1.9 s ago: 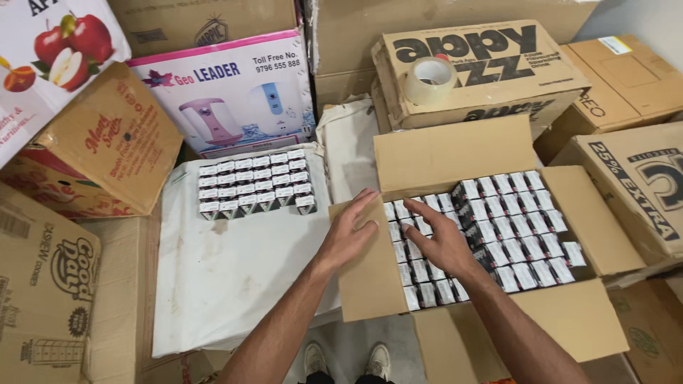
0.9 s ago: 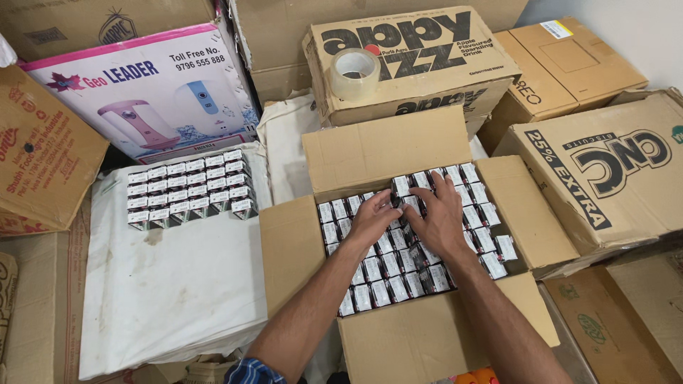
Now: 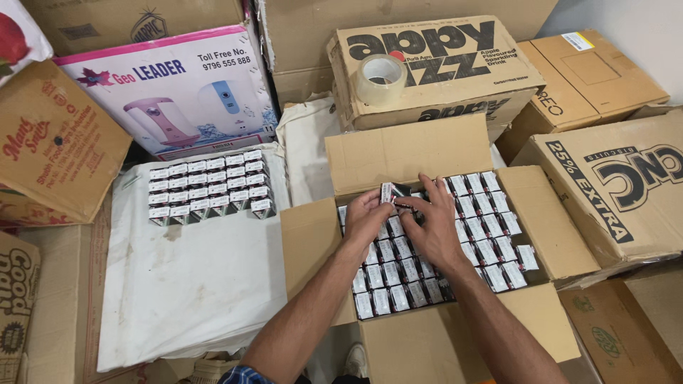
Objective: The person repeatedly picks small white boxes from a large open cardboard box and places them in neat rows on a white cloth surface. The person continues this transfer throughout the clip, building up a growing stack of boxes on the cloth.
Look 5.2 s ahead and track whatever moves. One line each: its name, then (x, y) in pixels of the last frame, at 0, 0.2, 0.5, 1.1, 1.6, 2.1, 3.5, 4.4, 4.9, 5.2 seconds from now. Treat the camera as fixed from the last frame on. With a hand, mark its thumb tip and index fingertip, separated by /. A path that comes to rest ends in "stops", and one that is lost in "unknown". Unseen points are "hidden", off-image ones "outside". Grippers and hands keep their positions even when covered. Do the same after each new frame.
small white-topped Appy carton: (392, 194) (378, 199) (323, 211) (239, 245) (237, 240) (238, 214) stops
small white-topped Appy carton: (456, 287) (456, 287) (456, 287) (456, 287) (456, 287) (456, 287) (456, 287) (456, 287) (436, 287) (424, 284)
left hand: (396, 205)/(386, 189) (372, 204)/(367, 184) (309, 210)/(304, 202) (224, 243)/(227, 235) (216, 241)/(229, 236) (218, 216)/(229, 212) (262, 247)/(272, 197) (441, 295)/(443, 280) (443, 298)/(425, 301) (430, 297)/(416, 291)
right hand: (404, 215)/(395, 203) (377, 213)/(389, 203) (317, 233)/(333, 188) (247, 254)/(243, 230) (247, 244)/(239, 232) (245, 222)/(237, 211) (312, 239)/(307, 196) (472, 302)/(470, 297) (454, 304)/(449, 302) (440, 309)/(429, 301)

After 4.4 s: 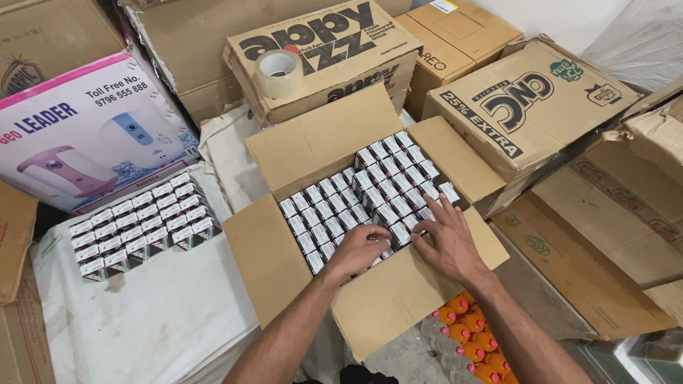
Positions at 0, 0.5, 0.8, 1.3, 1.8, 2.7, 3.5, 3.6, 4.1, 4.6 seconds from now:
small white-topped Appy carton: (399, 234) (385, 241) (374, 241) (310, 221) (206, 256) (165, 260) (163, 250) stops
left hand: (389, 245)/(389, 233) (390, 246)/(378, 255) (380, 250)/(369, 250) (305, 230)/(303, 211) (191, 271)/(179, 237) (153, 280)/(148, 264) (150, 274)/(146, 257) (144, 279)/(143, 262) (113, 301)/(117, 264) (255, 248)/(259, 217)
right hand: (412, 239)/(411, 237) (400, 247)/(397, 248) (389, 254)/(380, 253) (320, 240)/(327, 223) (214, 269)/(211, 246) (175, 271)/(181, 255) (168, 271)/(172, 253) (166, 270)/(164, 254) (178, 256)/(167, 224) (307, 230)/(295, 202)

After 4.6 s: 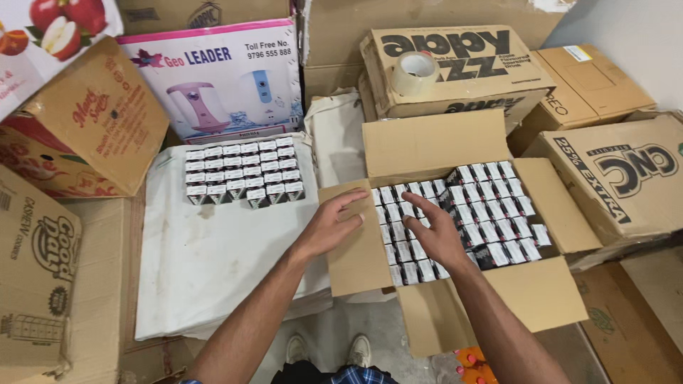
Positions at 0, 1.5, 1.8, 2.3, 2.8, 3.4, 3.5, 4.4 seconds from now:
small white-topped Appy carton: (473, 235) (437, 225) (401, 207) (292, 203) (242, 230) (232, 206) (233, 203) (237, 199)
left hand: (360, 220)/(368, 195) (445, 236)/(430, 216) (402, 217)/(392, 195) (288, 208)/(277, 189) (232, 233)/(227, 223) (220, 210)/(222, 205) (221, 208)/(222, 203) (218, 218)/(217, 183)
right hand: (407, 220)/(403, 192) (456, 241)/(450, 228) (401, 222)/(409, 193) (294, 215)/(297, 185) (247, 238)/(241, 217) (241, 209)/(234, 198) (241, 207)/(234, 196) (235, 204)/(238, 175)

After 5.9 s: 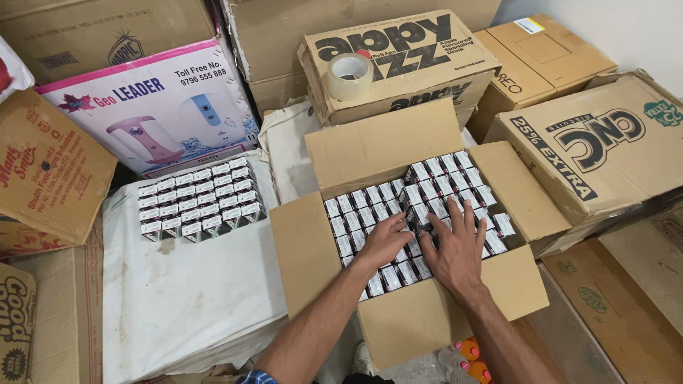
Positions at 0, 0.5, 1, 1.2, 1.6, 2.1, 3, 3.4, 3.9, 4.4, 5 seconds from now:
small white-topped Appy carton: (420, 214) (409, 220) (405, 225) (393, 226) (305, 236) (199, 256) (172, 244) (174, 241) stops
left hand: (412, 236)/(404, 213) (416, 230)/(399, 219) (411, 235)/(408, 218) (388, 237)/(385, 214) (293, 250)/(293, 224) (180, 264)/(179, 250) (171, 256)/(164, 244) (170, 259)/(156, 241) (166, 258)/(154, 239) (149, 274)/(143, 232) (257, 238)/(260, 191)
right hand: (424, 234)/(428, 220) (425, 241)/(416, 231) (418, 242)/(414, 220) (405, 245)/(402, 218) (308, 253)/(306, 224) (201, 267)/(202, 248) (155, 267)/(164, 242) (162, 273)/(174, 239) (159, 282)/(164, 258) (161, 264)/(173, 226) (283, 226)/(284, 182)

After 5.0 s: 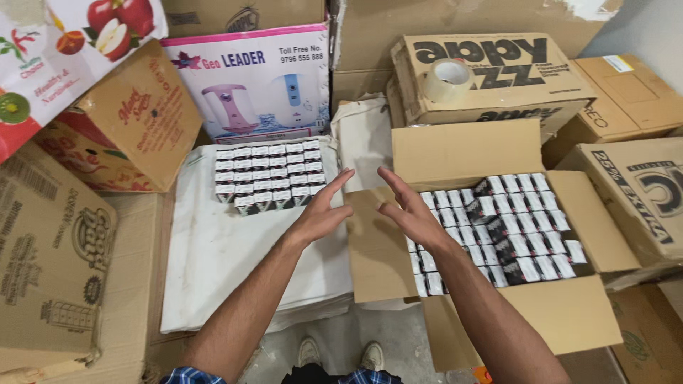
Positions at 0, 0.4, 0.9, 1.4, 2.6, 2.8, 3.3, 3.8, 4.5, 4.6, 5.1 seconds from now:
small white-topped Appy carton: (486, 207) (486, 206) (477, 205) (464, 205) (321, 200) (281, 205) (223, 209) (220, 203) stops
left hand: (348, 214)/(354, 171) (450, 212)/(457, 181) (489, 225)/(472, 198) (477, 212)/(460, 201) (311, 210)/(309, 185) (269, 214)/(263, 188) (205, 210)/(203, 197) (203, 196)/(207, 193) (214, 208)/(206, 193) (218, 206)/(209, 187) (262, 212)/(264, 168)
right hand: (379, 207)/(381, 167) (486, 221)/(490, 190) (497, 230)/(497, 213) (489, 232)/(483, 211) (340, 213)/(338, 193) (296, 216)/(293, 188) (229, 217)/(229, 197) (223, 209)/(226, 191) (247, 209)/(246, 187) (251, 205)/(251, 185) (315, 199)/(315, 165)

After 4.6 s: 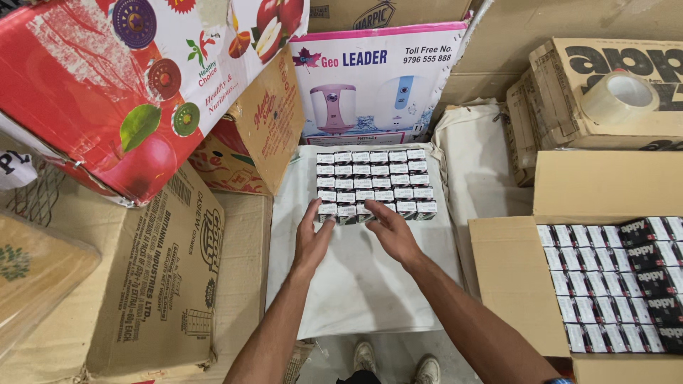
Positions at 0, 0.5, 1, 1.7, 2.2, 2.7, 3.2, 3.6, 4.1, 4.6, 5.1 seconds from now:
small white-topped Appy carton: hidden hidden hidden outside outside (679, 331) (585, 276) (468, 250) (438, 247) (436, 225) (436, 222)
left hand: (333, 220)/(321, 198) (403, 243)/(404, 192) (551, 256)/(562, 205) outside outside (672, 350)/(643, 332) (599, 286)/(573, 252) (462, 257)/(455, 236) (433, 248)/(427, 243) (425, 223)/(420, 225) (426, 227)/(421, 223)
right hand: (369, 224)/(366, 201) (467, 236)/(464, 195) (644, 274)/(649, 229) outside outside outside (582, 300)/(594, 265) (479, 268)/(474, 242) (449, 252)/(439, 238) (448, 234)/(443, 217) (451, 234)/(448, 216)

